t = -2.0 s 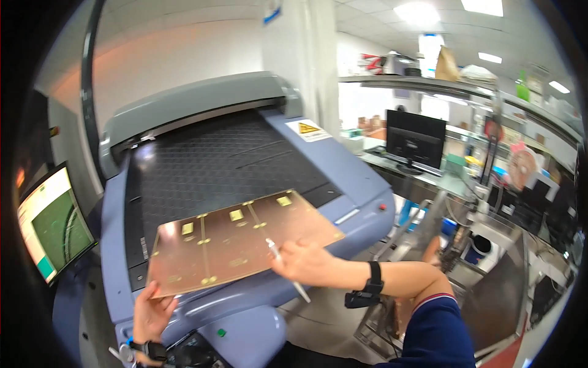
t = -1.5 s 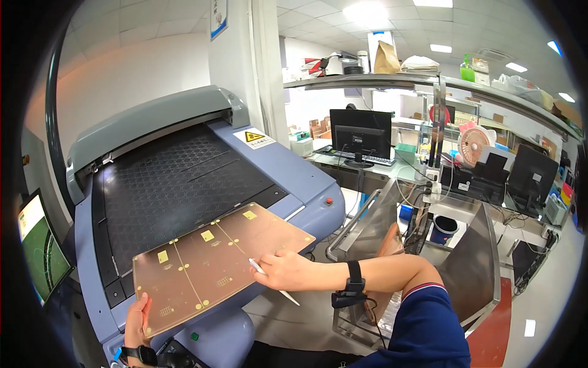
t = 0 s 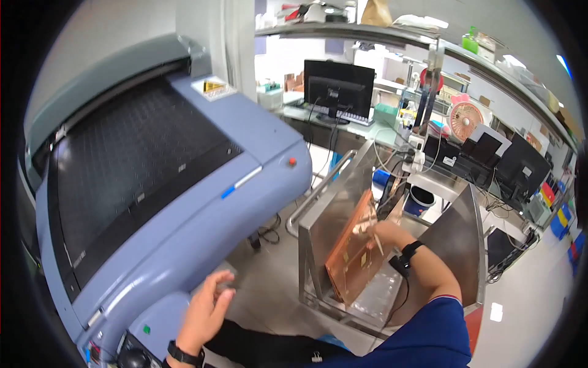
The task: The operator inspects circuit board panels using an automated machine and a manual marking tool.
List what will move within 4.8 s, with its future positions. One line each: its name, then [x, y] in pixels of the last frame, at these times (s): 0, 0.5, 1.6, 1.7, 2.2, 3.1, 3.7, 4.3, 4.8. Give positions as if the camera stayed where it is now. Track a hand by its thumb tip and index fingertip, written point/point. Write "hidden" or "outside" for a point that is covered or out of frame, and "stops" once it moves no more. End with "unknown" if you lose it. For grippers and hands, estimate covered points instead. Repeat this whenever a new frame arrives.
white pen-shaped craft knife: [376, 236] [349, 241] [359, 273] [356, 272] [330, 252] hidden hidden hidden hidden
left hand: [229, 295]/[226, 276] [221, 279]/[224, 268] [300, 242]/[295, 219] [300, 243]/[295, 219] outside/[250, 357] unknown
right hand: [368, 247]/[375, 237] [346, 249]/[349, 241] [351, 266]/[354, 269] [350, 266]/[353, 269] [323, 244]/[317, 245] unknown

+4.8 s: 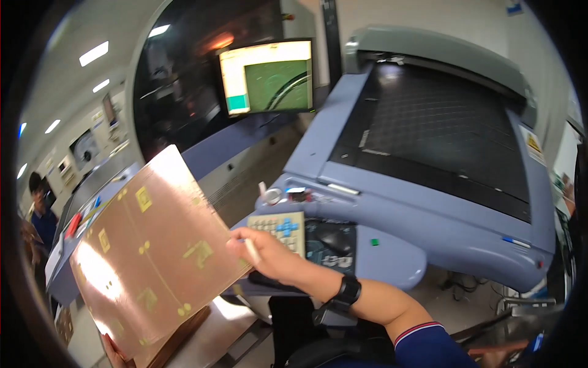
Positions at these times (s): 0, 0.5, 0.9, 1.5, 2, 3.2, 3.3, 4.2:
copper circuit board panel: [152, 253] [386, 122] [451, 124] [440, 136] [436, 136] [432, 130] stops
white pen-shaped craft knife: [253, 252] [493, 181] [518, 175] [493, 173] [486, 175] hidden hidden [423, 304]
left hand: [114, 339]/[112, 328] [256, 129]/[261, 130] [395, 153]/[390, 134] [403, 166]/[396, 149] [393, 171]/[383, 153] outside outside outside
right hand: [230, 245]/[229, 241] [476, 164]/[470, 165] [509, 160]/[503, 159] [492, 172]/[494, 168] [485, 169]/[486, 164] unknown

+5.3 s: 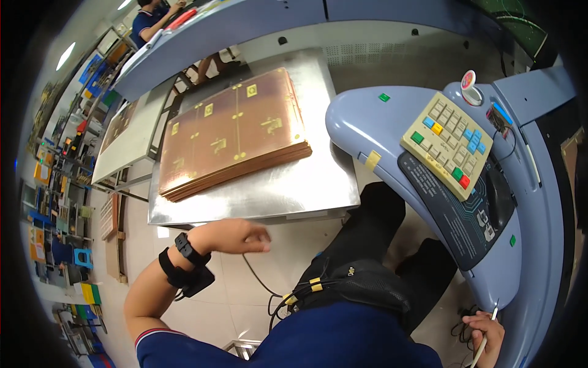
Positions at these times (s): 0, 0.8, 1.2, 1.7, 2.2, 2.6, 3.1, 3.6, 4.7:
white pen-shaped craft knife: [485, 339] [481, 304] [474, 281] [481, 275] [480, 275] [479, 274] [480, 274] [473, 273] [482, 275]
left hand: [267, 249]/[266, 241] [379, 113]/[379, 98] [376, 115]/[375, 102] stops
right hand: [474, 330]/[472, 326] [484, 278]/[479, 274] [477, 252]/[472, 249] [475, 249]/[471, 248] [474, 253]/[469, 251] [471, 255]/[468, 253] [472, 257]/[468, 256] [464, 254]/[463, 247] [474, 260]/[472, 258]

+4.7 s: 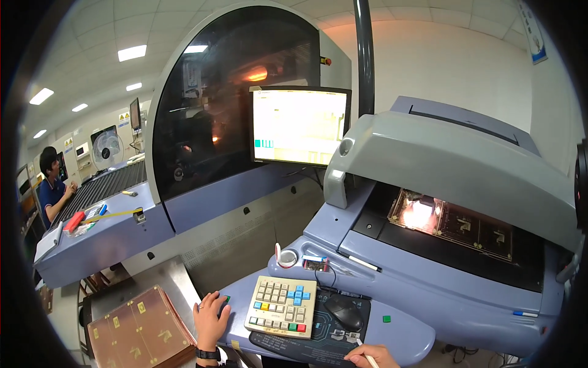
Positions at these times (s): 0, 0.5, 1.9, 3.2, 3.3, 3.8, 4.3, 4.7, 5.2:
copper circuit board panel: [456, 226] [456, 226] [456, 226] [475, 201] [485, 180] [507, 197] [486, 215] [473, 205] [463, 208]
white pen-shaped craft knife: [369, 359] [369, 358] [370, 358] [481, 234] [499, 217] [517, 237] [489, 254] [468, 239] [459, 242]
left hand: [230, 309]/[224, 300] [228, 308]/[218, 295] [227, 309]/[216, 295] [402, 295]/[401, 292] [413, 277]/[414, 278] [457, 219]/[464, 226] [414, 226]/[423, 226] [396, 215]/[391, 214] [260, 257]/[267, 246]
right hand: [351, 359]/[350, 358] [350, 359]/[350, 359] [351, 358]/[350, 358] [486, 226]/[488, 216] [499, 213]/[504, 204] [507, 220]/[501, 217] [478, 254]/[487, 235] [465, 235]/[467, 229] [451, 239]/[458, 235]

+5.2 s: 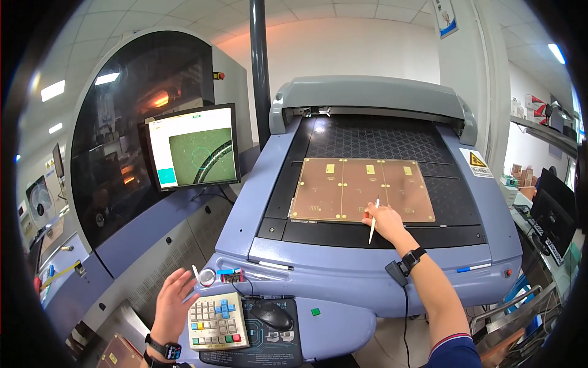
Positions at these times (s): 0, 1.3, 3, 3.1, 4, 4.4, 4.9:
white pen-shaped craft knife: [374, 221] [328, 344] [318, 347] stops
left hand: [177, 281]/[182, 270] [182, 339]/[173, 331] unknown
right hand: [364, 220]/[371, 215] [306, 339]/[303, 341] [299, 355]/[295, 350] [299, 355]/[295, 350] [300, 354]/[296, 350] stops

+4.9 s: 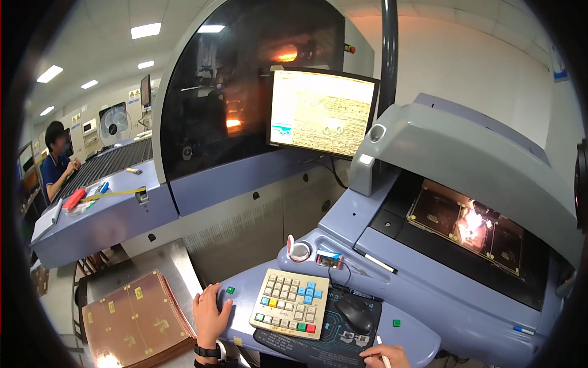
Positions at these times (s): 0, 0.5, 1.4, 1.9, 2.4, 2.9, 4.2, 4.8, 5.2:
white pen-shaped craft knife: [384, 356] [432, 338] [517, 337] [523, 334] [481, 339] [508, 306] [501, 260] [486, 240] [491, 243]
white and blue marker: [525, 330] [525, 330] [519, 328] [521, 331] [469, 332] [494, 283] [501, 242] [490, 231] [492, 231]
blue marker cap: [518, 328] [518, 328] [516, 327] [516, 328] [460, 332] [470, 293] [457, 241] stops
left hand: [230, 302]/[220, 288] [232, 304]/[240, 298] outside outside [444, 332]/[444, 323] [458, 292]/[450, 305] [447, 243]/[446, 240] [446, 240]/[448, 231] [449, 241]/[450, 232]
right hand: [366, 360]/[364, 356] [420, 330]/[418, 324] [522, 332]/[522, 331] [519, 334]/[522, 331] [471, 335]/[473, 327] [508, 290]/[512, 269] [501, 241]/[498, 242] [486, 227]/[487, 226] [490, 226]/[488, 227]

